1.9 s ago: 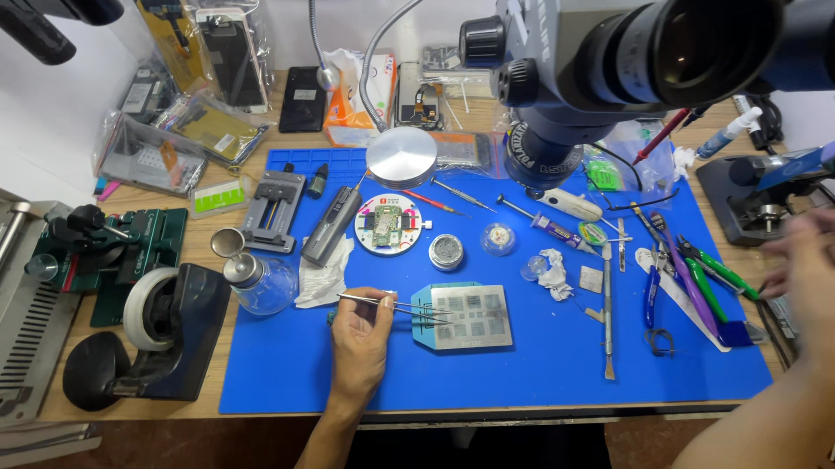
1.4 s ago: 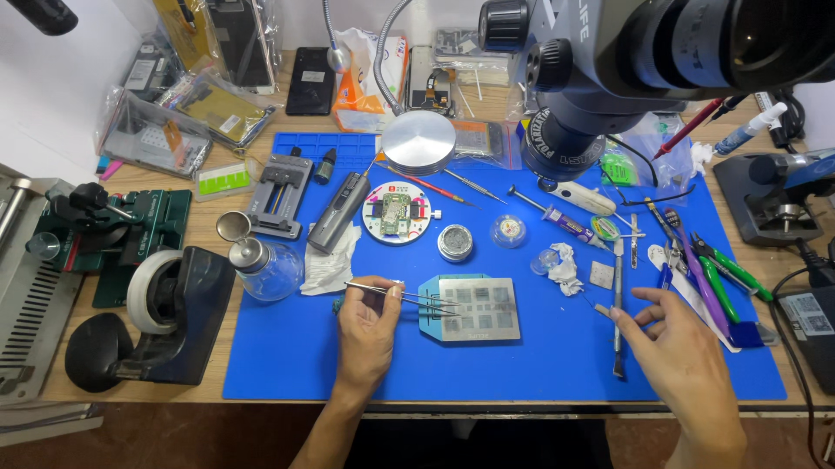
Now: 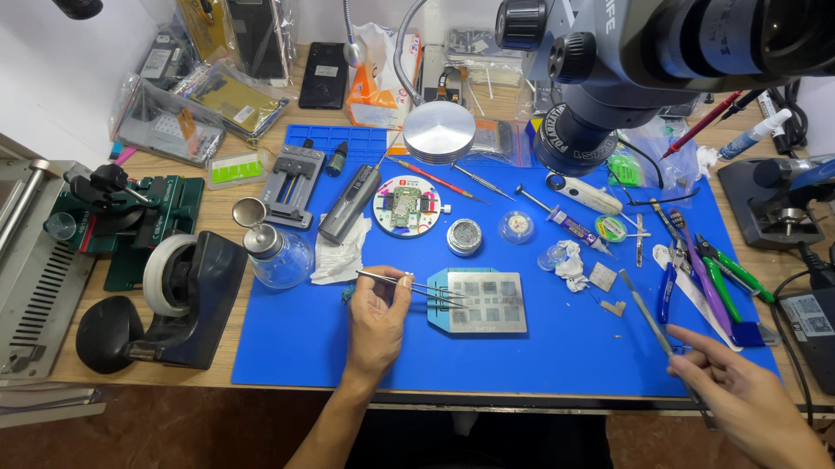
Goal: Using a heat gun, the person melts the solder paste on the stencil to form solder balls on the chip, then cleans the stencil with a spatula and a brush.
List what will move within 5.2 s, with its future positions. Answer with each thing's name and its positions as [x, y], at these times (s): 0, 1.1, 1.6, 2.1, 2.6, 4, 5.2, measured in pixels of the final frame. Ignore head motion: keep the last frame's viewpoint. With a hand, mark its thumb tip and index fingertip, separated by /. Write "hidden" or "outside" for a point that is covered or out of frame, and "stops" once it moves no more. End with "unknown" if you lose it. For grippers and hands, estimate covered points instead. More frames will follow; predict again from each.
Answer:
metal spatula with brush end: [665, 345] [674, 298] [627, 312] [640, 309] [659, 293] [633, 303] [634, 302]
right hand: [675, 357]/[668, 330] [661, 292]/[643, 291] [614, 308]/[598, 304] [623, 302]/[606, 300] [644, 293]/[658, 269] [620, 288]/[620, 273] [525, 326]/[518, 311]

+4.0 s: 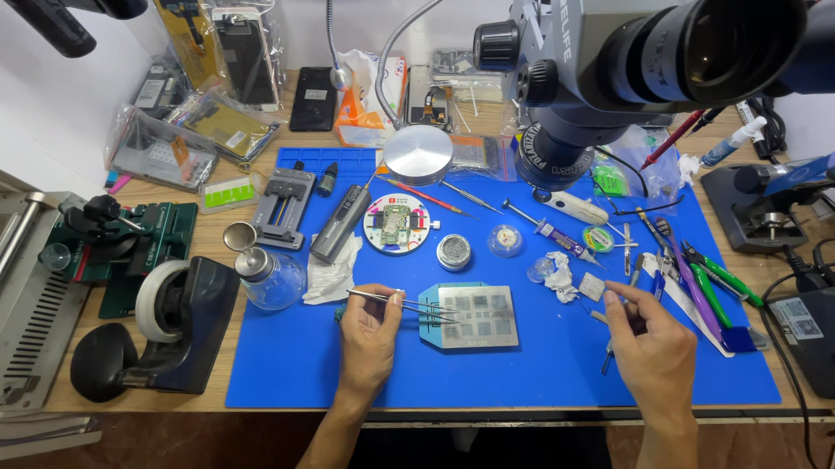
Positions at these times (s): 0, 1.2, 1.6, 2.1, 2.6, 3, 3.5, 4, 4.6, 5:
metal tweezers: [402, 304] [401, 305] [400, 305] [400, 305] [399, 304] [400, 304] [399, 304] [398, 304] [393, 303] [390, 321]
left hand: [398, 296]/[394, 291] [398, 297]/[395, 293] [398, 297]/[395, 293] [397, 297]/[393, 292] [396, 297]/[392, 292] [395, 296]/[391, 292] [395, 297]/[390, 292] [394, 296]/[390, 291] [386, 295]/[382, 291] [395, 324]/[400, 311]
right hand: [609, 299]/[608, 284] [518, 340]/[510, 325] [516, 342]/[510, 326] [516, 341]/[511, 327] [516, 341]/[510, 326] [516, 341]/[510, 326] [517, 340]/[512, 326] [518, 340]/[512, 326] [521, 340]/[514, 326] [528, 354]/[535, 328]

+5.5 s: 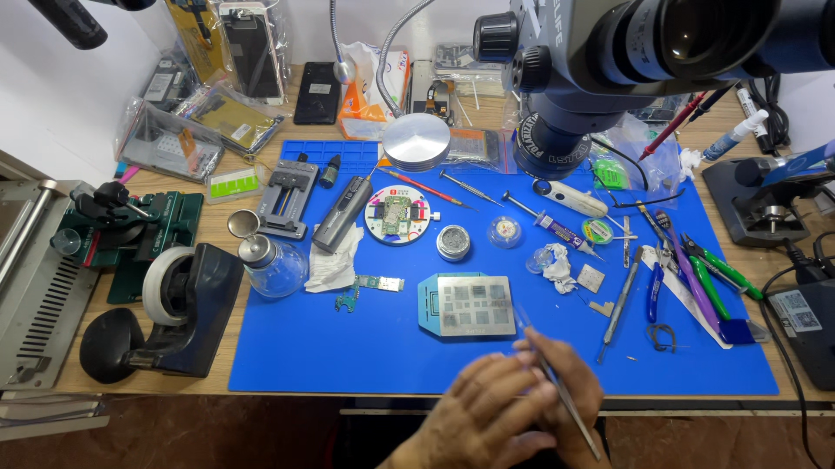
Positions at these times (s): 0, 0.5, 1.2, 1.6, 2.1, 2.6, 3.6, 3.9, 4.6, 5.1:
metal tweezers: [558, 384] [558, 347] [545, 344] [545, 344] [527, 354] [518, 367] [509, 365] [507, 365] [516, 354] [507, 350]
left hand: [558, 442]/[548, 391] [435, 333]/[413, 278] [454, 347]/[428, 277] [454, 350]/[429, 280] [457, 350]/[434, 273] stops
right hand: [548, 373]/[534, 337] [533, 338]/[539, 316] [527, 341]/[528, 318] [526, 346]/[528, 318] [513, 357]/[513, 334] [503, 365]/[500, 343] [498, 364]/[495, 343] [495, 365]/[491, 345] [503, 352]/[501, 330] [494, 352]/[494, 331]

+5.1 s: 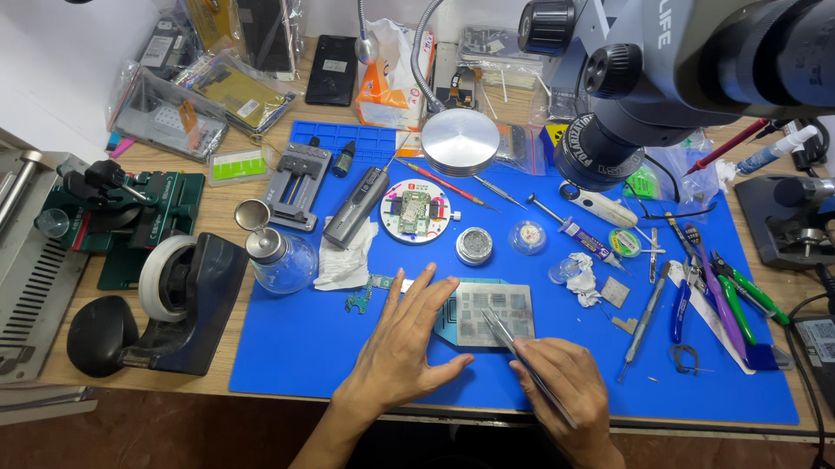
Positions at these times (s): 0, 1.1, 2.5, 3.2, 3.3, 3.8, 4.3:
metal tweezers: [530, 367] [539, 406] [567, 353] [633, 328] [613, 329] [590, 335] [593, 344]
metal reballing stencil: [494, 314] [494, 314] [486, 283] [515, 297] [502, 312] [497, 320] [494, 312]
left hand: [472, 360]/[457, 283] [473, 357]/[455, 281] [463, 352]/[451, 280] [450, 325]/[440, 277] [444, 324]/[435, 283] [513, 383]/[457, 293] [484, 353]/[465, 339]
right hand: [515, 367]/[517, 346] [528, 412]/[526, 386] [548, 352]/[550, 330] [619, 316]/[607, 307] [602, 319]/[586, 312] [590, 326]/[574, 320] [591, 334]/[576, 330]

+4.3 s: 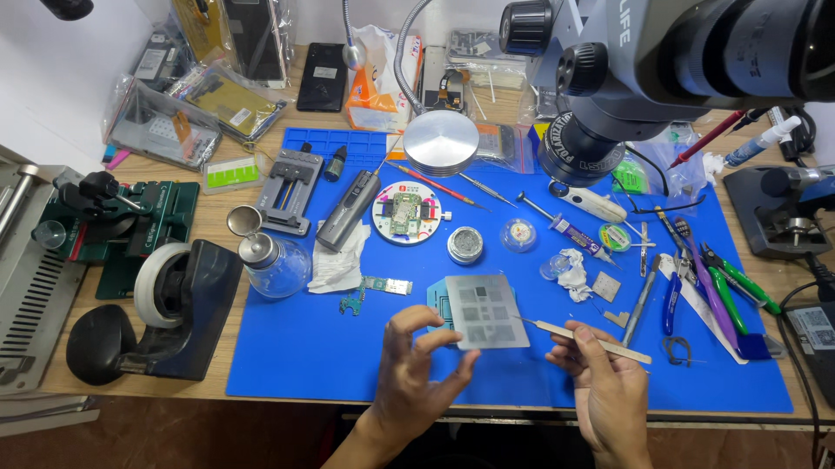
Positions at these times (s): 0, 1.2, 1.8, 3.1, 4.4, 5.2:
metal tweezers: [584, 340] [580, 376] [537, 362] [552, 352] [561, 343] [550, 327]
metal reballing stencil: [487, 311] [453, 309] [452, 310] [451, 314] [447, 309] [402, 277]
small black chip: [481, 292] [469, 309] [466, 310] [478, 290] stops
left hand: [474, 352]/[454, 338] [431, 329]/[398, 282] [427, 329]/[395, 280] [426, 334]/[398, 282] [421, 331]/[391, 288] [388, 308]/[381, 289]
right hand: [583, 331]/[567, 327] [567, 373]/[564, 352] [523, 367]/[525, 346] [535, 355]/[537, 334] [539, 340]/[543, 321] [531, 330]/[529, 307]

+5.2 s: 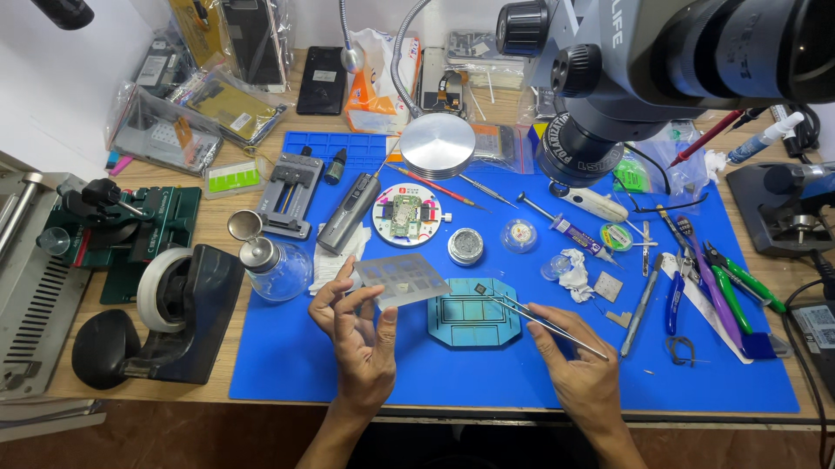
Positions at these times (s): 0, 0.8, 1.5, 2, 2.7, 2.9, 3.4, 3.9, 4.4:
metal tweezers: [551, 327] [545, 326] [538, 340] [549, 362] [547, 351] [540, 357] [531, 359] [531, 363] [529, 370]
metal reballing stencil: [402, 279] [407, 283] [406, 288] [403, 291] [406, 294] [407, 295] [408, 296] [412, 288] [413, 289]
small black chip: [480, 288] [480, 288] [474, 299] [472, 311] stops
left hand: [387, 310]/[381, 291] [400, 312]/[391, 288] [408, 320]/[381, 282] [395, 336]/[385, 280] [402, 333]/[392, 281] [406, 331]/[394, 281] [412, 332]/[387, 274] [405, 320]/[388, 274] [413, 323]/[404, 281]
right hand: [532, 330]/[530, 307] [530, 331]/[527, 306] [522, 350]/[522, 321] [527, 363]/[528, 340] [526, 355]/[528, 331] [518, 358]/[521, 337] [511, 359]/[516, 338] [512, 365]/[516, 342] [512, 371]/[516, 349]

